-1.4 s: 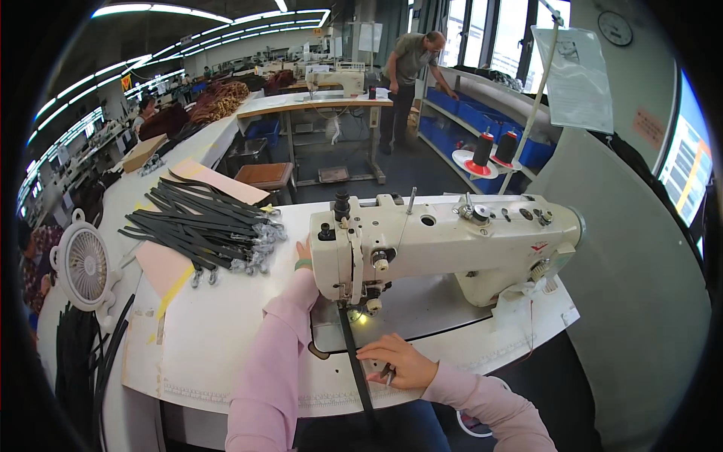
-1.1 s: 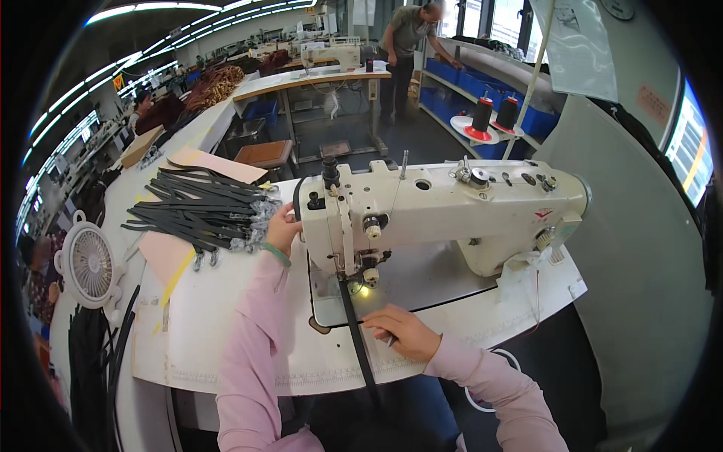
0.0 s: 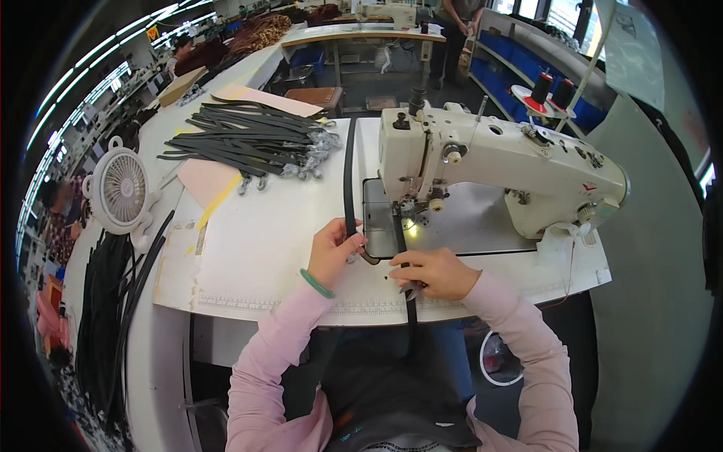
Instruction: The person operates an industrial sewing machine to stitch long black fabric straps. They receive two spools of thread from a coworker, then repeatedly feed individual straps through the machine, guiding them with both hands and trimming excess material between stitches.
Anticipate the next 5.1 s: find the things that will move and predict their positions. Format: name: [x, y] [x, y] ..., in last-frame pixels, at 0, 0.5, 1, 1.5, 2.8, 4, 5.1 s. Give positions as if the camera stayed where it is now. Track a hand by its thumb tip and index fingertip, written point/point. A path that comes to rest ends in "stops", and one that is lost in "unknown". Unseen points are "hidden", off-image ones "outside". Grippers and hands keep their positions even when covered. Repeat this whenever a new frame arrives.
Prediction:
long black strap: [349, 181] [331, 167] [114, 225] hidden hidden hidden hidden
long black strap: [406, 275] [407, 264] [402, 252] [406, 280] [400, 259] [401, 249] [399, 238]
left hand: [359, 237]/[359, 225] [337, 212]/[329, 190] [55, 347]/[53, 320] [236, 273]/[243, 261] [388, 259]/[394, 231] stops

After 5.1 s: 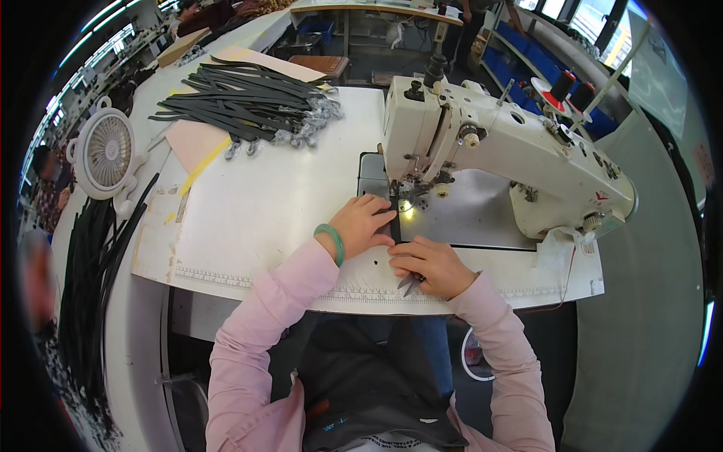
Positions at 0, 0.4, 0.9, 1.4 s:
long black strap: [395, 220] [393, 203] [394, 190] hidden
small thread snips: [411, 282] [422, 288] [435, 283] [639, 183]
left hand: [388, 242]/[392, 215] [384, 228]/[389, 221] [384, 211]/[386, 207] [381, 184]/[388, 181]
right hand: [403, 273]/[399, 264] [413, 274]/[411, 267] [425, 270]/[428, 262] [638, 188]/[638, 182]

